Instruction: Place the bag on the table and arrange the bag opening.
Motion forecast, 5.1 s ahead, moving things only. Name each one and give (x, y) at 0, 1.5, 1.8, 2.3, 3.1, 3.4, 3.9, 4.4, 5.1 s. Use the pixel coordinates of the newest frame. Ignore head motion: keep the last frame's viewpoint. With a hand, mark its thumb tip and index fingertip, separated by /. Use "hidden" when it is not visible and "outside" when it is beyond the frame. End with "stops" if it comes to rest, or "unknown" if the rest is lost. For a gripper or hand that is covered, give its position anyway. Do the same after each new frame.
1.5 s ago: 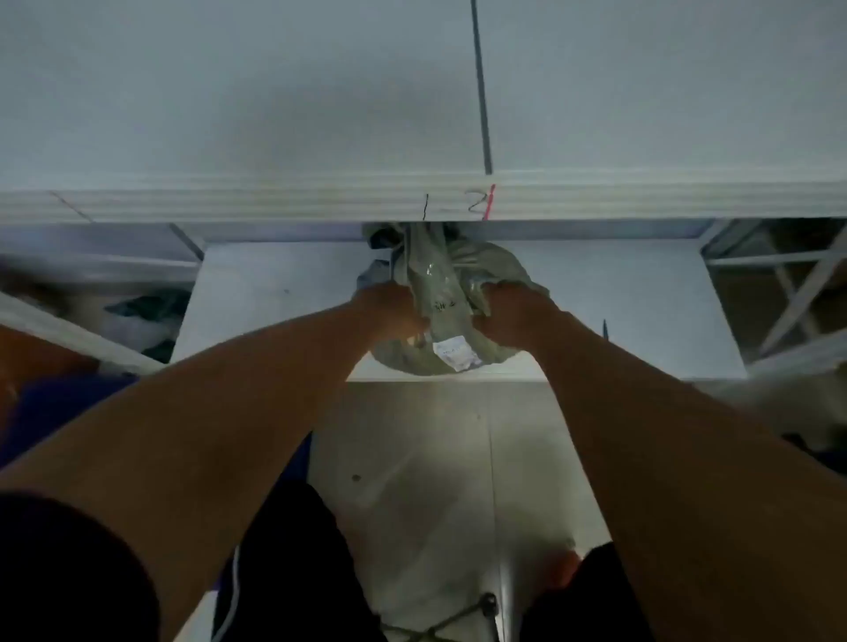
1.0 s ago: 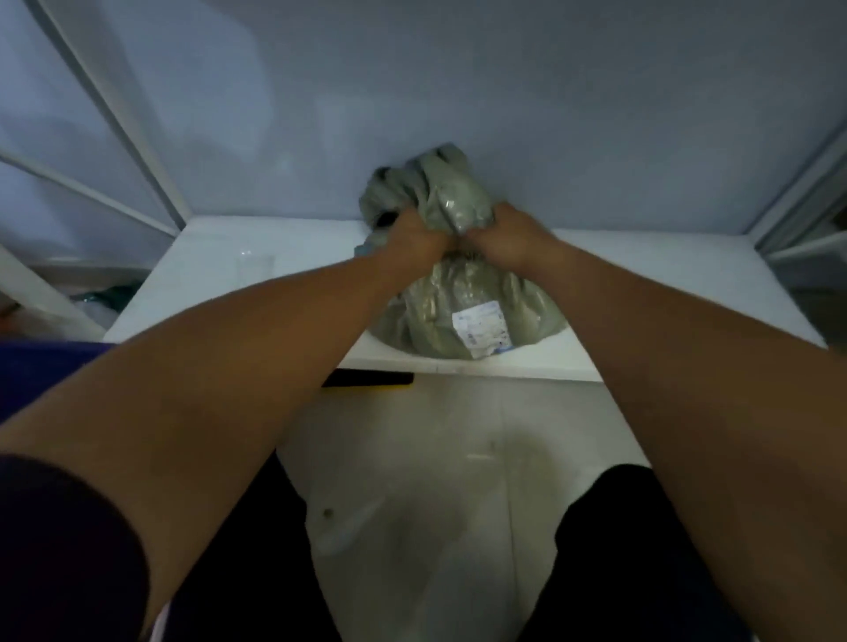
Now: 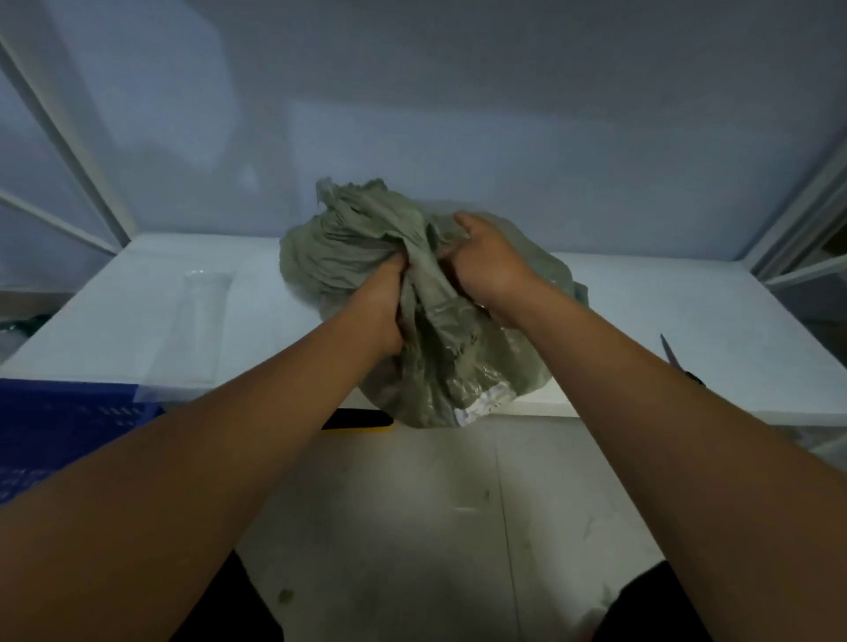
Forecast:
green woven sack: (437, 311) (453, 321) (457, 285) (455, 348) (429, 479) (405, 558) (388, 587) (430, 503) (427, 495)
left hand: (418, 244)/(445, 269) (391, 253)/(391, 242) (323, 131)/(365, 143) (445, 246)/(450, 272) (416, 389)/(438, 387) (414, 444)/(446, 473) (392, 399)/(379, 382) (288, 253)/(323, 259) (232, 305)/(263, 288)
right hand: (448, 248)/(451, 221) (489, 212)/(484, 221) (555, 240)/(553, 242) (451, 264)/(466, 269) (436, 382)/(440, 370) (428, 438)/(439, 409) (430, 421)/(444, 399) (579, 328)/(580, 300) (572, 299)/(578, 287)

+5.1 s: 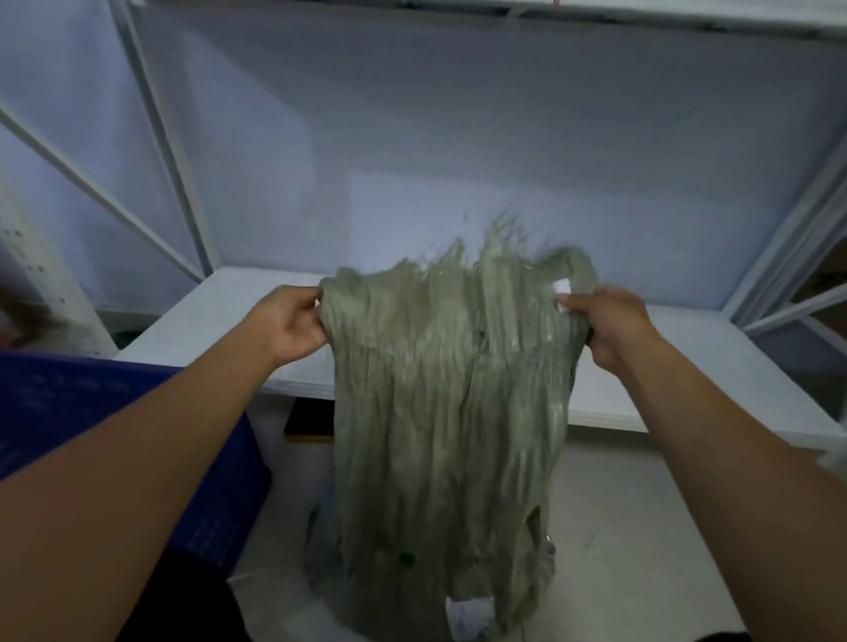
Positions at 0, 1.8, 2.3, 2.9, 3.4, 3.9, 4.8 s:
green woven sack: (447, 437) (431, 437) (437, 420) (438, 472) (432, 442) (433, 472) (436, 480)
left hand: (326, 292)/(344, 285) (328, 298)/(323, 291) (296, 258)/(302, 252) (348, 297)/(350, 301) (385, 278)/(400, 279) (419, 284)/(456, 296) (479, 337)/(481, 350)
right hand: (552, 300)/(558, 296) (504, 308)/(508, 317) (585, 292)/(580, 295) (517, 338)/(520, 344) (511, 290)/(519, 281) (425, 238)/(411, 266) (462, 288)/(461, 296)

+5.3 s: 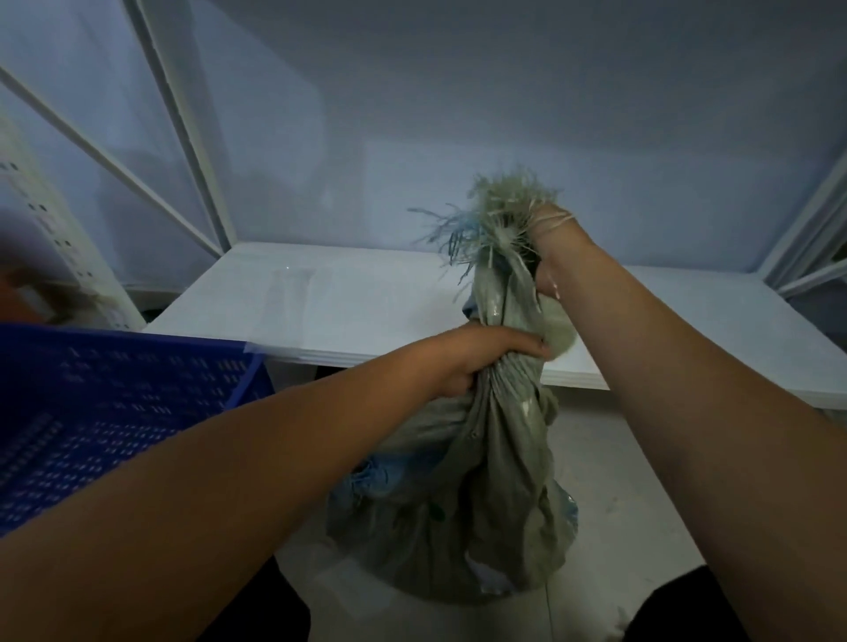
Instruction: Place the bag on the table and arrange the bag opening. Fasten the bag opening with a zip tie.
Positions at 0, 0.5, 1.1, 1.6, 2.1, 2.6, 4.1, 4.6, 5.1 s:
green woven sack: (470, 450) (452, 441) (449, 452) (453, 487) (452, 444) (456, 447) (447, 435) stops
left hand: (547, 355)/(540, 351) (449, 288)/(448, 298) (459, 302)/(458, 301) (360, 280)/(355, 282) (391, 239)/(385, 266) (502, 317)/(502, 362) (364, 324)/(331, 311) (340, 331)/(348, 332) (348, 331)/(345, 337)
right hand: (512, 204)/(501, 216) (436, 343)/(433, 303) (444, 362)/(450, 349) (457, 453)/(449, 432) (442, 326)/(451, 323) (455, 315)/(453, 320) (436, 301)/(441, 299) (423, 307)/(430, 300) (426, 310)/(430, 302)

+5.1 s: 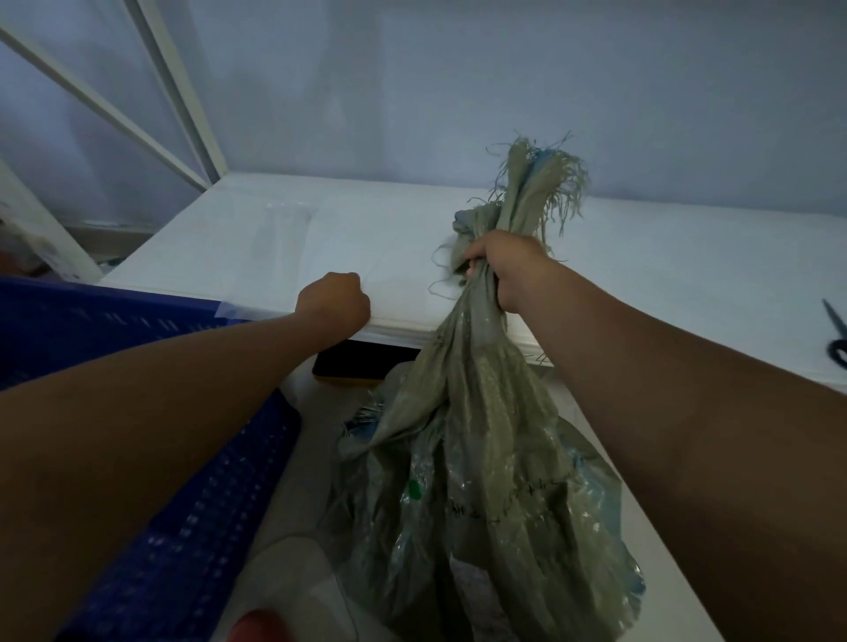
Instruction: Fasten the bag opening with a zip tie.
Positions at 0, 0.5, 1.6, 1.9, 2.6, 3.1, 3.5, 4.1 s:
green woven sack: (483, 457) (482, 489) (515, 528) (508, 529) (500, 535) (506, 526) (495, 532) (499, 531)
white zip tie: hidden hidden (440, 257) (471, 282) (531, 316) (492, 311) (460, 326) (452, 336)
left hand: (353, 293)/(349, 300) (381, 276)/(382, 282) (409, 264)/(423, 245) (449, 291)/(461, 267) (525, 335)/(515, 331) (451, 312)/(471, 301) (473, 307)/(504, 301) (475, 315)/(478, 320)
right hand: (462, 268)/(467, 256) (435, 275)/(460, 256) (573, 243)/(598, 214) (572, 266)/(584, 230) (518, 263)/(554, 229) (527, 249)/(563, 217) (481, 256)/(513, 217) (532, 243)/(576, 246)

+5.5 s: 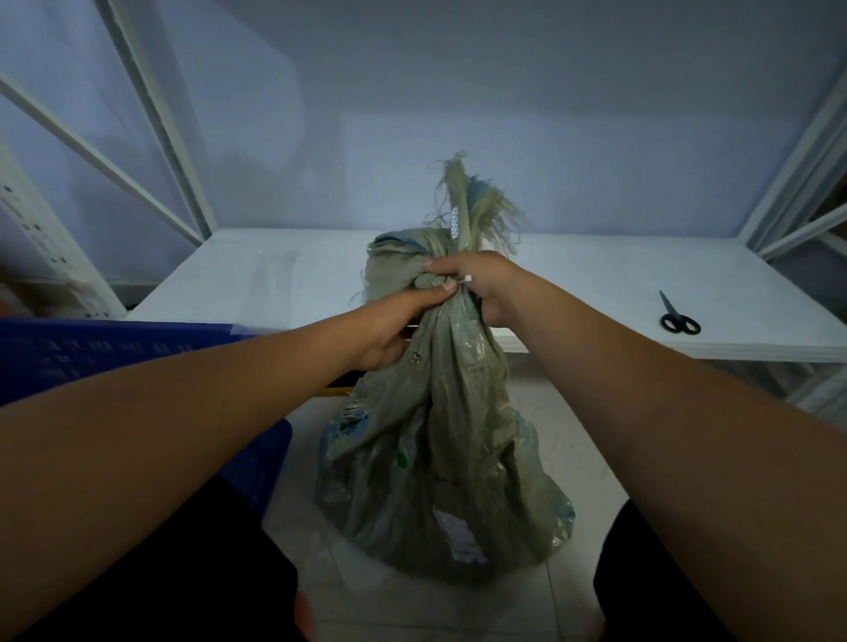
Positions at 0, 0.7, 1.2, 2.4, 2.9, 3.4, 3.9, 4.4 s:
white zip tie: (458, 279) (438, 293) (434, 282) (434, 256) (430, 260) (429, 263) (432, 264) (435, 273)
left hand: (459, 285)/(460, 296) (456, 291)/(443, 300) (435, 285)/(431, 273) (403, 265)/(414, 278) (404, 277)/(424, 260) (405, 280)/(427, 263) (406, 281)/(431, 257) (412, 281)/(431, 265)
right hand: (420, 274)/(423, 281) (455, 293)/(461, 296) (457, 289)/(455, 287) (441, 262)/(435, 250) (437, 271)/(428, 265) (439, 274)/(425, 266) (445, 280)/(424, 276) (450, 284)/(428, 275)

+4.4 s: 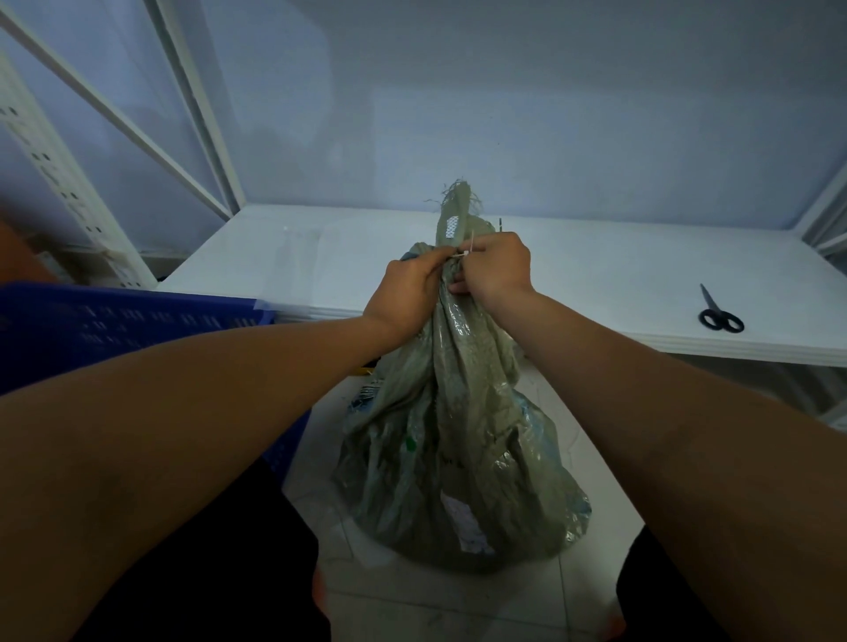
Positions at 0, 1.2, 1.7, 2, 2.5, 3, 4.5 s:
white zip tie: (461, 254) (446, 243) (446, 244) (449, 246) (451, 250) (449, 268) (435, 273)
left hand: (436, 262)/(457, 246) (419, 252)/(438, 252) (418, 254)/(437, 253) (422, 254)/(442, 251) (430, 264)/(448, 262) (422, 275)/(445, 276) (446, 240)/(440, 248)
right hand: (476, 266)/(453, 256) (458, 247)/(450, 231) (461, 249)/(448, 235) (462, 249)/(452, 232) (463, 256)/(451, 248) (458, 261)/(448, 253) (465, 267)/(453, 268)

